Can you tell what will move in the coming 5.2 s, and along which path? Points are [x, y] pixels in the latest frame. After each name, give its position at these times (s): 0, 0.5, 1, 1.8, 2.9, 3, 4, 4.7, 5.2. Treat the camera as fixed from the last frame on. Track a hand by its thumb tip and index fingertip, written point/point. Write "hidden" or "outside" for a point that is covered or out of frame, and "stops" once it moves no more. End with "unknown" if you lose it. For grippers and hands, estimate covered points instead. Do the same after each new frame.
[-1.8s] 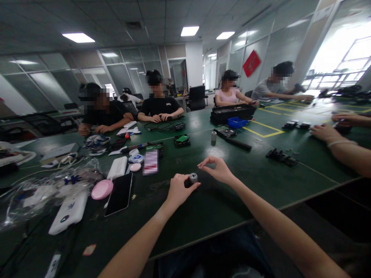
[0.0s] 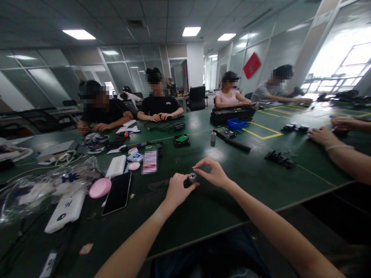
right hand: [197, 170]/[196, 169] [208, 177]/[205, 174] [209, 173]/[204, 171] [197, 175]/[194, 174] [194, 178]/[192, 176] [194, 178]/[191, 175] [207, 179]/[207, 176] [195, 177]/[196, 177] [194, 178]/[194, 177]

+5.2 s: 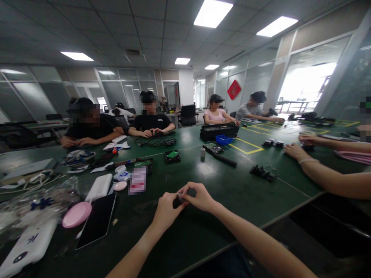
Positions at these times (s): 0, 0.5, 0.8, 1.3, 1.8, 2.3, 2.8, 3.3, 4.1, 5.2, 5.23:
right hand: [183, 196]/[183, 196] [184, 195]/[184, 195] [184, 195]/[184, 197] [193, 188]/[193, 191] [195, 192]/[193, 194] [194, 194]/[193, 195] [197, 188]/[195, 189] [194, 194]/[192, 195] [191, 190]/[190, 190] [183, 195]/[175, 191] [183, 195]/[175, 191]

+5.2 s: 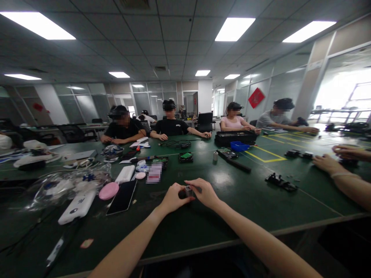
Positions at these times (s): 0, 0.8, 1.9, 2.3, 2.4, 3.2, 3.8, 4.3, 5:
left hand: [193, 199]/[189, 193] [190, 198]/[184, 174] [178, 186]/[177, 186] [179, 187]/[177, 186] [179, 184]/[178, 184] [190, 186]/[191, 185] [193, 198]/[189, 181] [193, 199]/[190, 188] [193, 199]/[189, 189]
right hand: [192, 187]/[185, 182] [188, 197]/[187, 176] [197, 186]/[193, 180] [197, 186]/[194, 181] [197, 186]/[194, 181] [195, 187]/[193, 182] [191, 187]/[189, 184] [190, 187]/[189, 186] [203, 181]/[202, 181]

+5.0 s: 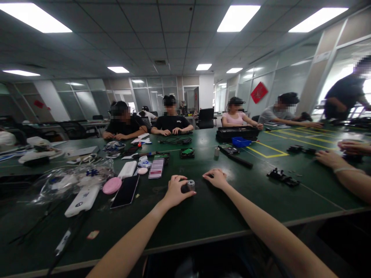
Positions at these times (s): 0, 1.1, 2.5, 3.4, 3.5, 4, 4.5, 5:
right hand: [204, 175]/[204, 176] [193, 180]/[191, 180] [194, 181]/[191, 179] [194, 184]/[191, 180] [194, 183]/[191, 179] [194, 180]/[192, 174] [204, 179]/[202, 175] [208, 179]/[204, 175]

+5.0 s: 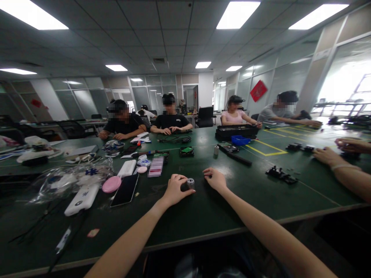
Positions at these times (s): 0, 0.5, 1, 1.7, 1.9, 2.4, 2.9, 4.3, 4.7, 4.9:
right hand: [207, 177]/[204, 173] [196, 176]/[194, 175] [194, 180]/[191, 178] [194, 180]/[190, 178] [194, 181]/[190, 179] [193, 180]/[190, 179] [193, 180]/[191, 179] [205, 174]/[204, 170] [206, 175]/[205, 174] [199, 173]/[197, 172]

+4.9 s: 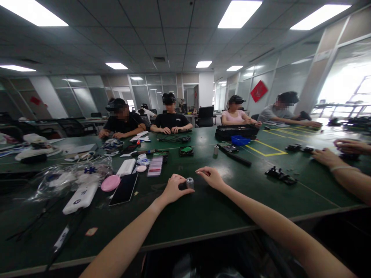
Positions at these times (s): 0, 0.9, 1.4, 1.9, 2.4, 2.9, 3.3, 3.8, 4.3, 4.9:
right hand: [198, 173]/[196, 172] [189, 178]/[189, 178] [189, 179]/[188, 179] [190, 180]/[187, 178] [190, 179]/[188, 180] [192, 179]/[190, 181] [192, 180]/[192, 180] stops

